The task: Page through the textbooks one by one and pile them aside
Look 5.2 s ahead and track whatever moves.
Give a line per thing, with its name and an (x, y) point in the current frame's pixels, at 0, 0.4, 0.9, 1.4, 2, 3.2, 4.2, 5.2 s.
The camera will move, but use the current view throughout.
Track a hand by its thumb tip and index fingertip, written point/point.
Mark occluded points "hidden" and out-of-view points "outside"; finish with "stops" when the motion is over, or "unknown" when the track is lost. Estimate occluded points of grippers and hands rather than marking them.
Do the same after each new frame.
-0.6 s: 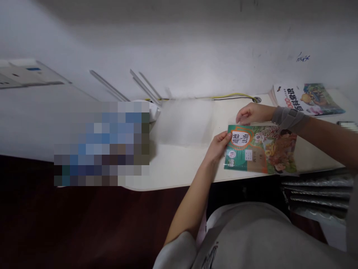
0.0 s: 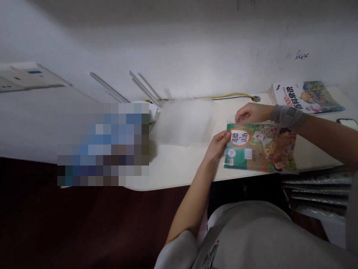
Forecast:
green illustrated textbook: (260, 147) (260, 148) (261, 148) (260, 149) (262, 144) (255, 147) (249, 144) (247, 145)
left hand: (233, 133)/(236, 135) (233, 134)/(236, 135) (233, 134)/(236, 135) (234, 135)/(236, 136) (238, 145)/(237, 143) (233, 123)/(229, 125) (248, 136)/(237, 126) (244, 130)/(239, 123)
right hand: (237, 126)/(238, 126) (239, 126)/(237, 125) (240, 126)/(242, 130) (242, 128)/(244, 130) (241, 124)/(247, 123) (283, 126)/(284, 130) (268, 119)/(266, 119) (253, 129)/(252, 127)

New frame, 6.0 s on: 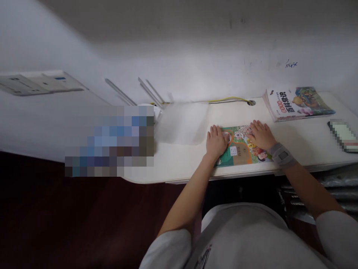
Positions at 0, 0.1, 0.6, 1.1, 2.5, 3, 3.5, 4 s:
green illustrated textbook: (242, 145) (242, 145) (242, 145) (241, 142) (241, 140) (241, 145) (244, 149) (250, 144)
left hand: (225, 134)/(217, 126) (225, 136)/(216, 129) (215, 131)/(214, 131) (220, 127)/(215, 118) (218, 124)/(215, 127) (217, 128)/(216, 130) (221, 132)/(222, 133) (219, 133)/(221, 135)
right hand: (250, 134)/(253, 124) (251, 136)/(253, 126) (252, 130)/(254, 128) (240, 129)/(236, 123) (260, 115)/(267, 122) (261, 121)/(263, 121) (260, 170)/(255, 156) (259, 152)/(254, 147)

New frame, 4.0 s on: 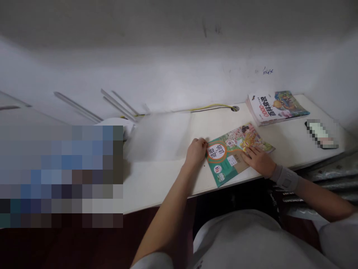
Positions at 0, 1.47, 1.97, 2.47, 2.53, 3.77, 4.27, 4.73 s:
green illustrated textbook: (237, 153) (237, 157) (243, 153) (273, 108) (273, 106) (277, 106) stops
clear plastic book cover: (159, 137) (159, 137) (159, 137) (159, 137) (159, 137) (161, 136) (217, 120) (208, 146)
left hand: (205, 144)/(207, 145) (219, 145)/(216, 143) unknown
right hand: (247, 159)/(242, 155) (247, 135)/(246, 131) (258, 125)/(260, 128) (288, 88)/(292, 88) (288, 89)/(290, 89) (237, 147)/(234, 145) (216, 165)/(235, 137) (246, 165)/(235, 159)

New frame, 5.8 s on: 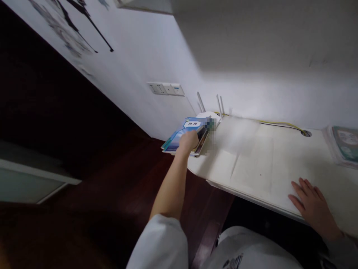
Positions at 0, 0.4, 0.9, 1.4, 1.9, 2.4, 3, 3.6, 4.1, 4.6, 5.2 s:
blue physics textbook: (185, 134) (204, 100) (245, 156) (248, 158) (250, 158) (255, 158) (255, 160) (257, 162) (259, 166) (257, 164) (254, 165)
left hand: (196, 137)/(194, 137) (188, 125)/(188, 120) (235, 160)/(236, 155) (235, 160)/(235, 155) (238, 162)/(236, 157) (280, 182)/(296, 175) (295, 193)/(303, 188) (300, 199)/(308, 196) (307, 206)/(313, 203) (305, 146)/(302, 146) (306, 147)/(303, 146)
right hand: (291, 197)/(292, 184) (291, 195)/(292, 184) (291, 194)/(291, 183) (292, 195)/(291, 184) (292, 196)/(292, 184) (304, 190)/(314, 180) (316, 191)/(312, 181) (317, 191)/(319, 181) (311, 191)/(319, 180) (310, 191)/(314, 180) (310, 190)/(313, 181)

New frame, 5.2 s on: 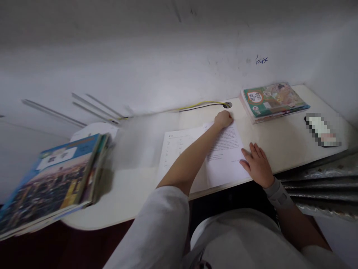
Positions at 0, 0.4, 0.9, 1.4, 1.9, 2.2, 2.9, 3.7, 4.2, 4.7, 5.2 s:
blue physics textbook: (204, 155) (203, 155) (206, 156) (207, 157) (206, 158) (207, 158) (208, 157) (212, 156) (211, 156) (214, 155) (215, 155)
left hand: (232, 121)/(231, 120) (226, 122)/(226, 123) (213, 136)/(209, 124) (199, 166)/(197, 150) (158, 166)/(157, 154) (161, 167)/(159, 156) (168, 166)/(167, 164) (222, 180)/(214, 157) (227, 175)/(237, 165) (233, 172)/(241, 162) (237, 174)/(245, 164)

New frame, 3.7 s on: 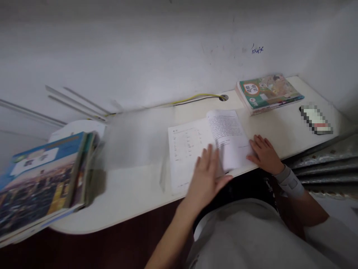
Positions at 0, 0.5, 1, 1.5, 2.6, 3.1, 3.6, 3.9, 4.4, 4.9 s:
blue physics textbook: (211, 149) (211, 148) (214, 147) (215, 147) (219, 148) (217, 147) (247, 136) (238, 140) stops
left hand: (224, 171)/(215, 148) (228, 167)/(237, 156) (234, 163)/(241, 152) (238, 164)/(245, 154) (182, 152)/(177, 145) (182, 151)/(175, 155) (232, 128)/(232, 126) (222, 150)/(211, 137) (224, 152)/(212, 140) (226, 152)/(214, 140)
right hand: (247, 157)/(250, 142) (249, 154)/(251, 139) (249, 154)/(251, 139) (248, 154)/(252, 139) (229, 165)/(223, 153) (219, 170)/(215, 162) (260, 114)/(242, 122) (250, 133)/(247, 125) (253, 139)/(254, 128) (257, 135)/(256, 125)

